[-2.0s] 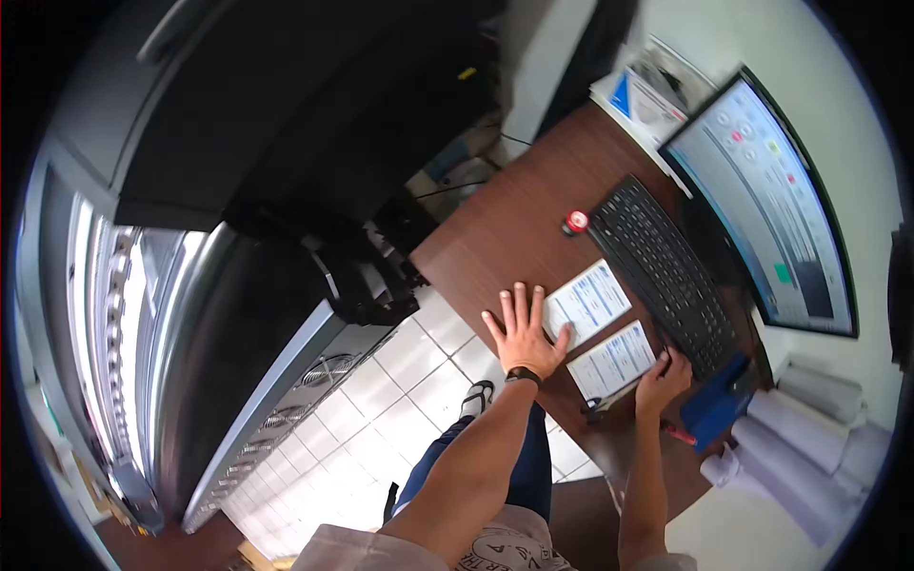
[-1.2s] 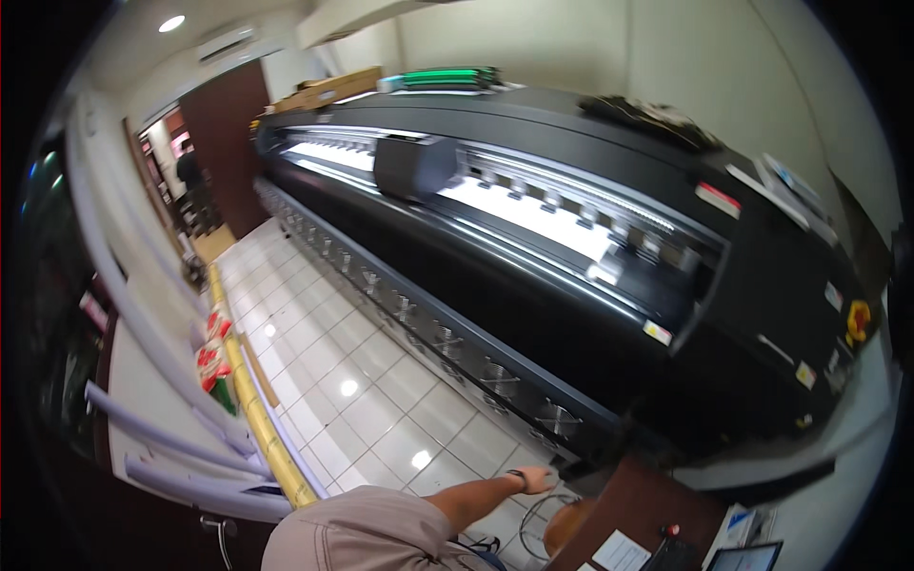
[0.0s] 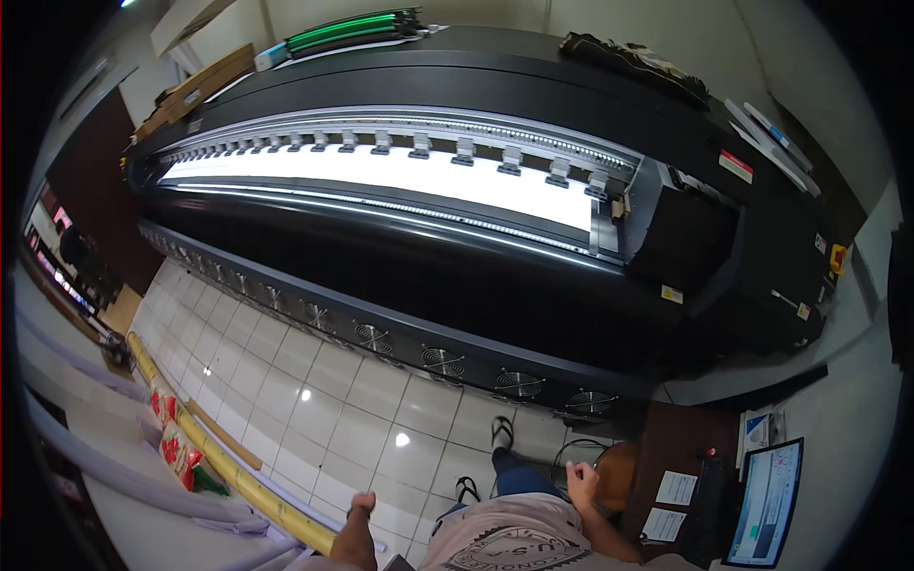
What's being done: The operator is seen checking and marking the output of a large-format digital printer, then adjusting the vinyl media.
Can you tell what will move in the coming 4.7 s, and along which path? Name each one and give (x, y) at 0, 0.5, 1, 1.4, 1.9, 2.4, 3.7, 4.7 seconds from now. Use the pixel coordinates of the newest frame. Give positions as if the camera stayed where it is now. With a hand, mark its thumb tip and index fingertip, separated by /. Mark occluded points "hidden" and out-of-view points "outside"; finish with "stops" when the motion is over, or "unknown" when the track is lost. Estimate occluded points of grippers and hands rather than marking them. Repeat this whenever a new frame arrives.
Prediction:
black pen: hidden (583, 363) (570, 271) (506, 231) (522, 206) (525, 210) (529, 219) (494, 271)
black pen cap: hidden hidden (533, 291) (477, 251) (453, 204) (456, 209) (454, 210) (422, 295)
left hand: (375, 493)/(369, 499) (526, 341)/(525, 331) (533, 299)/(516, 306) (473, 249)/(459, 267) (449, 209)/(452, 202) (452, 212)/(455, 206) (450, 214)/(451, 207) (422, 298)/(419, 294)
right hand: (570, 464)/(574, 469) (558, 351)/(551, 364) (564, 250)/(557, 272) (488, 214)/(485, 239) (504, 201)/(508, 200) (508, 205)/(511, 209) (512, 213)/(514, 216) (494, 252)/(497, 244)

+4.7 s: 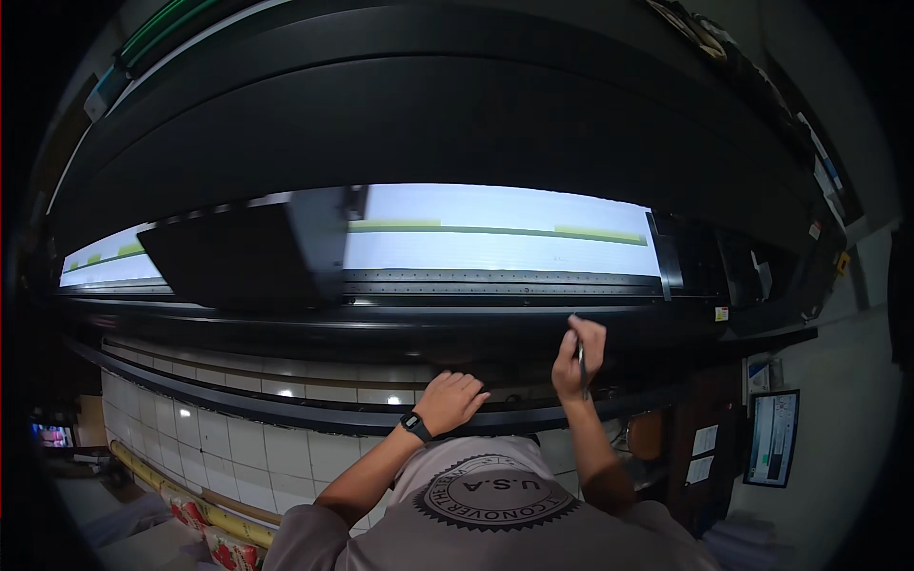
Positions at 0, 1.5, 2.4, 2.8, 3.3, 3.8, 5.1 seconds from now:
black pen: (583, 363) (598, 388) (607, 269) (609, 270) (608, 285) (542, 420) hidden
black pen cap: (483, 393) (458, 389) hidden hidden hidden hidden hidden
left hand: (486, 398)/(477, 391) (460, 393)/(450, 393) stops
right hand: (573, 332)/(574, 320) (580, 368)/(583, 360) (579, 268)/(582, 267) (581, 268)/(583, 268) (582, 278)/(584, 279) (531, 398)/(531, 390) unknown

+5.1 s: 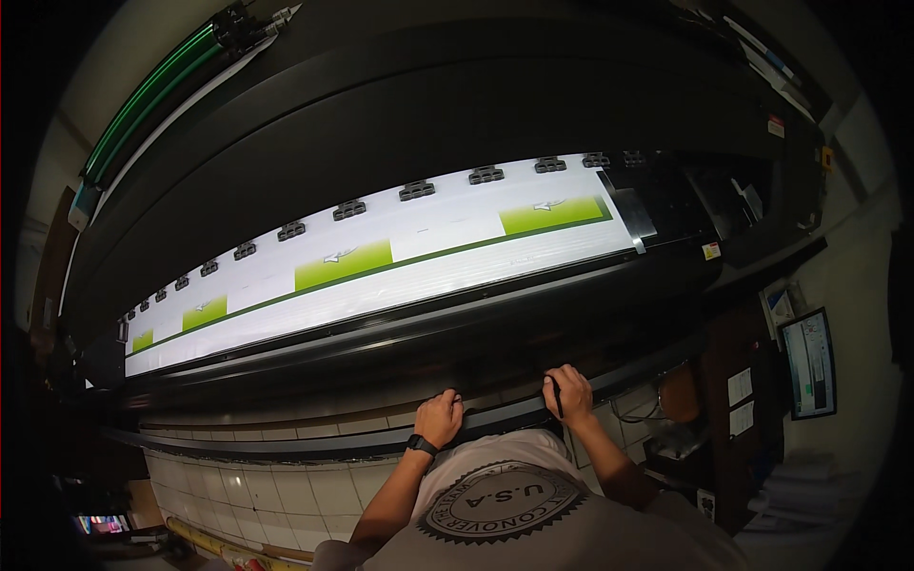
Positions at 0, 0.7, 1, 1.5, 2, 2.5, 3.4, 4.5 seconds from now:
black pen: hidden (554, 396) (544, 388) (640, 403) (718, 467) (707, 470) stops
left hand: (458, 399)/(453, 399) (460, 399)/(451, 401) (467, 394)/(453, 394) (565, 379)/(555, 376) (625, 342)/(613, 342) (614, 333)/(600, 337) (611, 328)/(594, 334) (611, 328)/(592, 333)

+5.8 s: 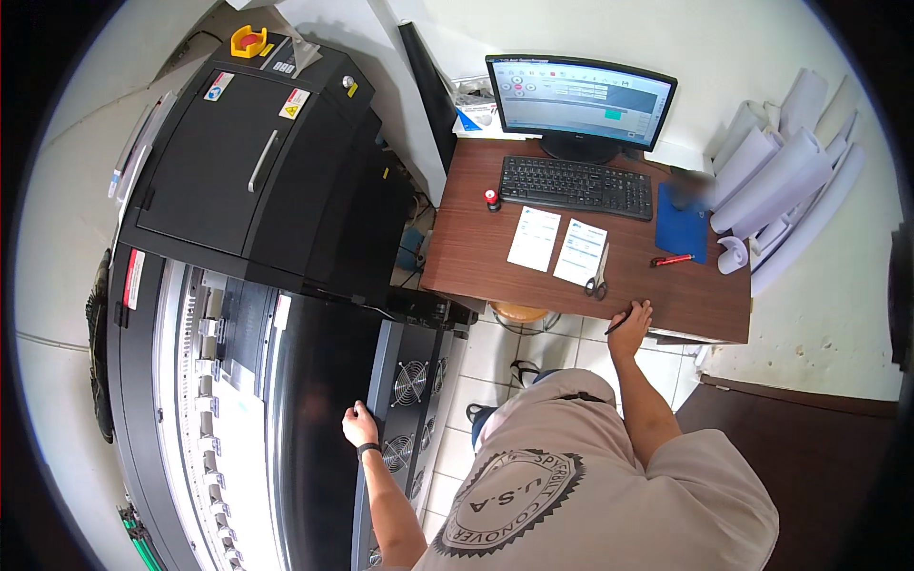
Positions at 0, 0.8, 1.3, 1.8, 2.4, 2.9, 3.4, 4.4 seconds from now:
black pen: (620, 320) (620, 321) (551, 332) (462, 342) (352, 468) (296, 466) (281, 461) (288, 454)
left hand: (356, 400)/(360, 413) (358, 401)/(363, 412) (360, 405)/(366, 412) (346, 464)/(345, 460) (328, 528)/(320, 521) (331, 525)/(319, 515) (308, 509)/(292, 499) (307, 508)/(287, 497)
right hand: (623, 314)/(636, 302) (624, 314)/(637, 301) (617, 302)/(621, 289) (439, 348)/(437, 340) (336, 468)/(335, 463) (287, 467)/(285, 465) (277, 465)/(275, 464) (282, 456)/(281, 457)

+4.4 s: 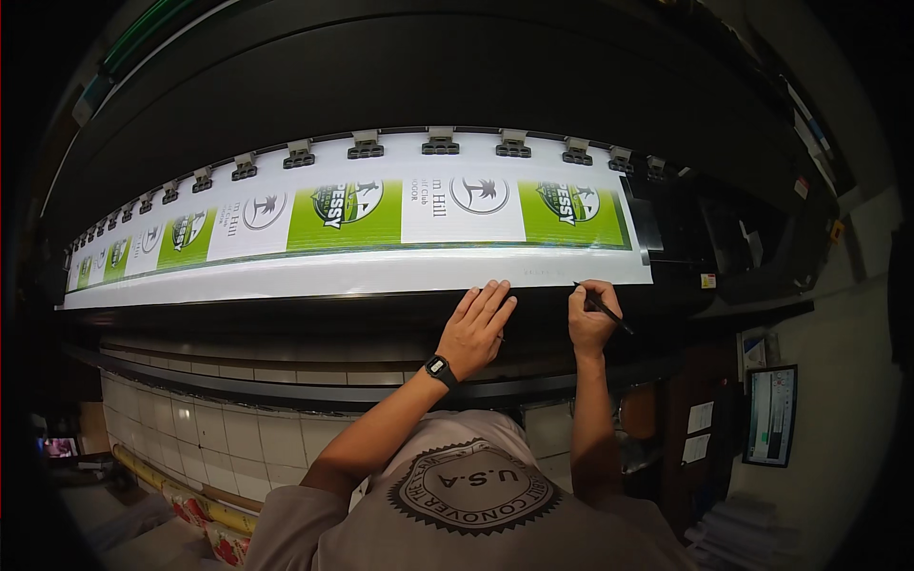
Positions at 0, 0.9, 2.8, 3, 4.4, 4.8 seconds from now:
black pen: (604, 308) (598, 311) (599, 354) (607, 355) (604, 319) (603, 318)
left hand: (494, 326)/(514, 299) (492, 340)/(513, 309) (489, 378)/(479, 368) (483, 376)/(479, 371) (511, 348)/(516, 305) (509, 348)/(516, 307)
right hand: (580, 288)/(583, 289) (576, 290)/(579, 290) (570, 339)/(573, 334) (577, 338)/(580, 332) (579, 301)/(585, 299) (577, 302)/(582, 301)

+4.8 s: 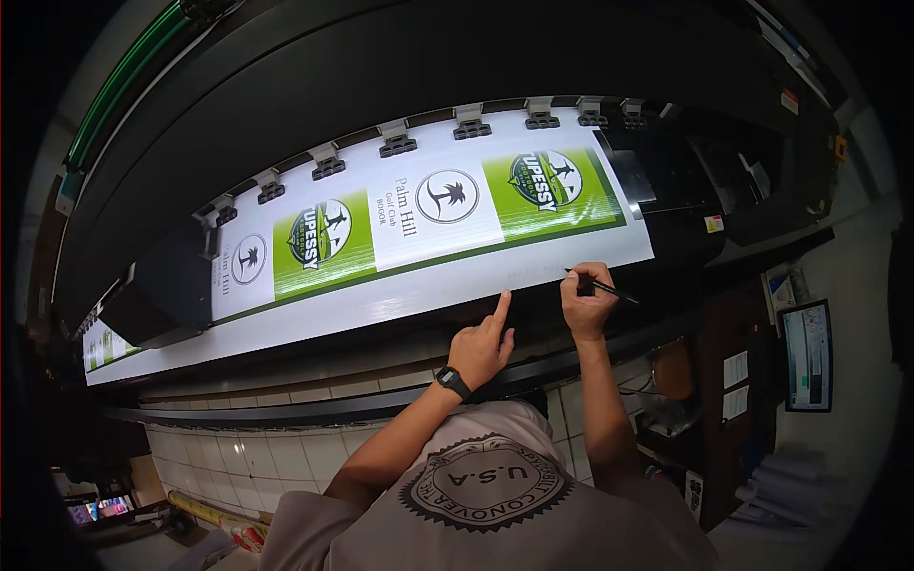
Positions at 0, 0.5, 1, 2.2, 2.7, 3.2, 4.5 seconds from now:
black pen: (601, 285) (607, 289) (613, 293) (605, 293) (607, 294) (604, 295) (576, 368)
left hand: (509, 332)/(505, 290) (509, 334)/(505, 292) (508, 338)/(507, 297) (499, 335)/(499, 294) (495, 335)/(493, 293) (491, 337)/(489, 293) (512, 360)/(507, 346)

